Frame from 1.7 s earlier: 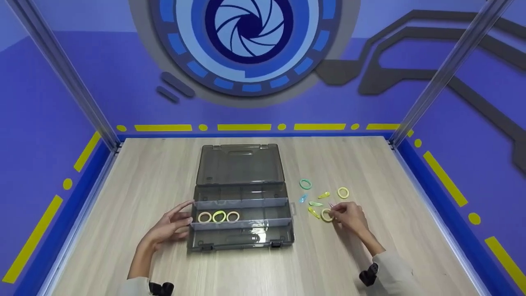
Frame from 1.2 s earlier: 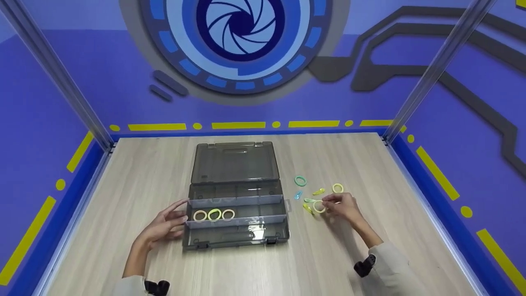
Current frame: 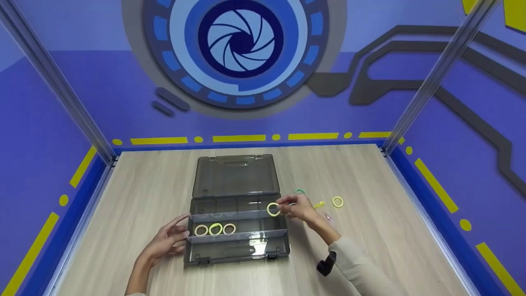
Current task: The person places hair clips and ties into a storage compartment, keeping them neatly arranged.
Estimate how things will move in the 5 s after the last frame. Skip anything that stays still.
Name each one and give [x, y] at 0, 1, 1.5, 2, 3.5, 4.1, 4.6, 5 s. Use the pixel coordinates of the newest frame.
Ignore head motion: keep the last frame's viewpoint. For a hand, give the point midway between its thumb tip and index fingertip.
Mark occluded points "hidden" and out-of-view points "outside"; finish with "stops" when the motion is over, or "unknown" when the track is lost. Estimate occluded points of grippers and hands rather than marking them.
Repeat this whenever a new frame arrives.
yellow hair tie: [274, 210] [247, 221] [244, 225] stops
right hand: [281, 208] [253, 221] [252, 226] [252, 226] [298, 202] [313, 193] [310, 195] [307, 196]

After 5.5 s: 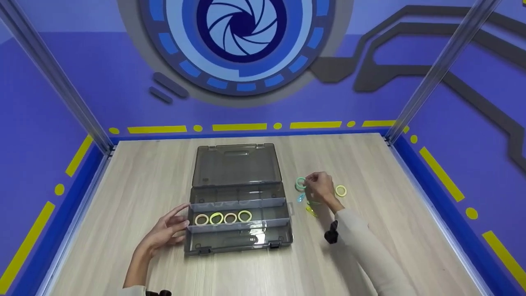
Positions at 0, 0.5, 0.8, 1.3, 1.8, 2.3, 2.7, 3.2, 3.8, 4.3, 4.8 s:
teal hair tie: [301, 182] [300, 184] [298, 190] [290, 200] [283, 208] [275, 212] [269, 209] [261, 212] stops
right hand: [308, 184] [307, 185] [305, 191] [298, 200] [290, 207] [283, 211] [276, 210] [268, 212] [268, 213] [269, 211] [291, 200]

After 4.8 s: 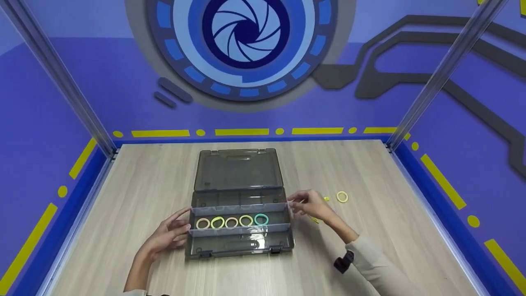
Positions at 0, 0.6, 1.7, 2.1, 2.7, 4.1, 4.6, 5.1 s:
yellow hair tie: [342, 197] hidden [342, 196] [342, 198] [343, 202] [322, 195] [303, 202] [291, 206]
right hand: [292, 205] [333, 196] [350, 200] [348, 200] [349, 202] [329, 195] [309, 201] [298, 204]

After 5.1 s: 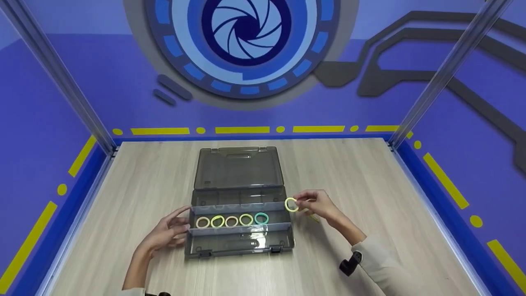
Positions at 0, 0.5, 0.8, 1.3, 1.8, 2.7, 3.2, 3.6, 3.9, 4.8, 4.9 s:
yellow hair tie: [292, 205] [284, 209] [280, 212] [275, 213] [276, 215] stops
yellow hair clip: [315, 217] [315, 217] [315, 217] [315, 217] [315, 217] [315, 217] [312, 215] [313, 214] [313, 215] [305, 203] [303, 202]
right hand: [298, 204] [291, 208] [286, 212] [282, 213] [280, 214] [309, 203] [315, 217] [314, 219] [314, 217] [309, 207] [306, 205]

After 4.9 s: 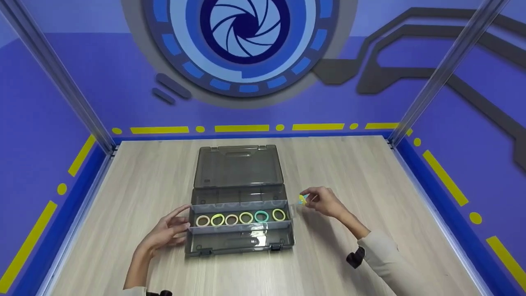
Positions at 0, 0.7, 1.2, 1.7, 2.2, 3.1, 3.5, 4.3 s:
yellow hair clip: [302, 200] [269, 188] [248, 186] [232, 188] [219, 195] [208, 201] stops
right hand: [306, 203] [274, 193] [255, 190] [238, 192] [226, 198] [215, 204] [215, 205] [225, 195]

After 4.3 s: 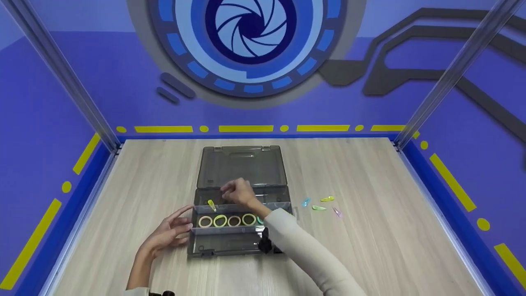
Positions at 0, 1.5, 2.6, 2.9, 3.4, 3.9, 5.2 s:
right hand: [228, 196] [300, 186] [321, 211] [322, 211] [322, 210] stops

